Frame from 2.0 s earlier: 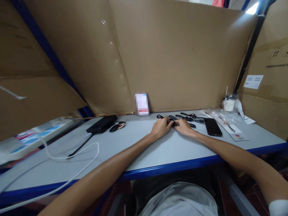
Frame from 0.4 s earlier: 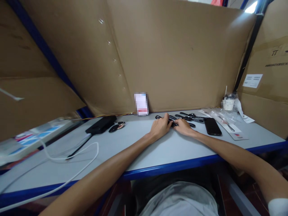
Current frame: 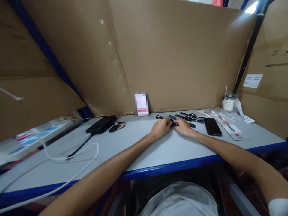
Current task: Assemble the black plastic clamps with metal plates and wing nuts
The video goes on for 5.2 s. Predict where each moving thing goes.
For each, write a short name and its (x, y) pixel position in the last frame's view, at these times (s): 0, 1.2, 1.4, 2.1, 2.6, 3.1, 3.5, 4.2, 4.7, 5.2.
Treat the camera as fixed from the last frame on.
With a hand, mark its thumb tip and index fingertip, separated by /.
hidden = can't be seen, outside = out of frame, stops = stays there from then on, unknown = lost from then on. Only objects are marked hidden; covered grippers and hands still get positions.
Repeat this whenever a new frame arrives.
black wristwatch: (192, 115) (192, 115) (192, 115) (192, 115) (192, 115) (192, 115) (192, 115) (192, 115) (191, 115) (181, 107)
left hand: (171, 123)/(169, 125) (169, 124)/(168, 125) (169, 125)/(168, 126) (172, 124)/(172, 122) (173, 127)/(172, 124) (173, 127)/(172, 124) (173, 127)/(173, 124) (175, 129)/(176, 124) (174, 129)/(176, 124) (175, 129)/(178, 125)
right hand: (174, 127)/(174, 127) (175, 128)/(174, 128) (176, 128)/(175, 129) (178, 126)/(177, 125) (178, 121)/(179, 121) (190, 117)/(194, 117) (192, 118)/(196, 117) (198, 120)/(198, 118) (191, 119)/(195, 119) (179, 112)/(185, 113)

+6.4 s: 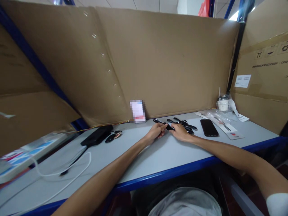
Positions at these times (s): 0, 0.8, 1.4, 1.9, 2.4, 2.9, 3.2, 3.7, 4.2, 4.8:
left hand: (169, 124)/(165, 130) (167, 128)/(164, 127) (167, 127)/(165, 126) (166, 127)/(163, 131) (167, 129)/(165, 128) (167, 129)/(164, 131) (165, 126)/(164, 132) stops

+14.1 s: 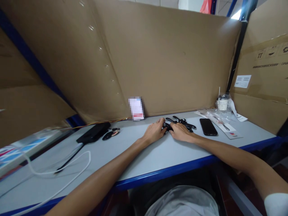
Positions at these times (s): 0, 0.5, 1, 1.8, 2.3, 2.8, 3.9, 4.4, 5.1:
black wristwatch: (181, 124) (178, 124) (175, 125) (169, 120) (169, 121) (167, 122) (168, 121) (167, 126) (166, 126)
black wristwatch: (167, 127) (166, 129) (166, 130) (162, 134) (161, 132) (160, 133) (163, 136) stops
left hand: (166, 128)/(166, 122) (163, 128)/(166, 127) (163, 127)/(165, 128) (164, 128)/(165, 129) (155, 128)/(162, 128) (155, 127)/(159, 126) (165, 122)/(164, 124) (165, 125)/(164, 128) (166, 127)/(163, 128)
right hand: (171, 131)/(171, 127) (171, 126)/(172, 124) (174, 128)/(178, 124) (172, 122)/(175, 126) (169, 125)/(172, 127) (168, 126)/(171, 129) (169, 127)/(168, 125) (169, 130)/(170, 130) (168, 130)/(169, 131)

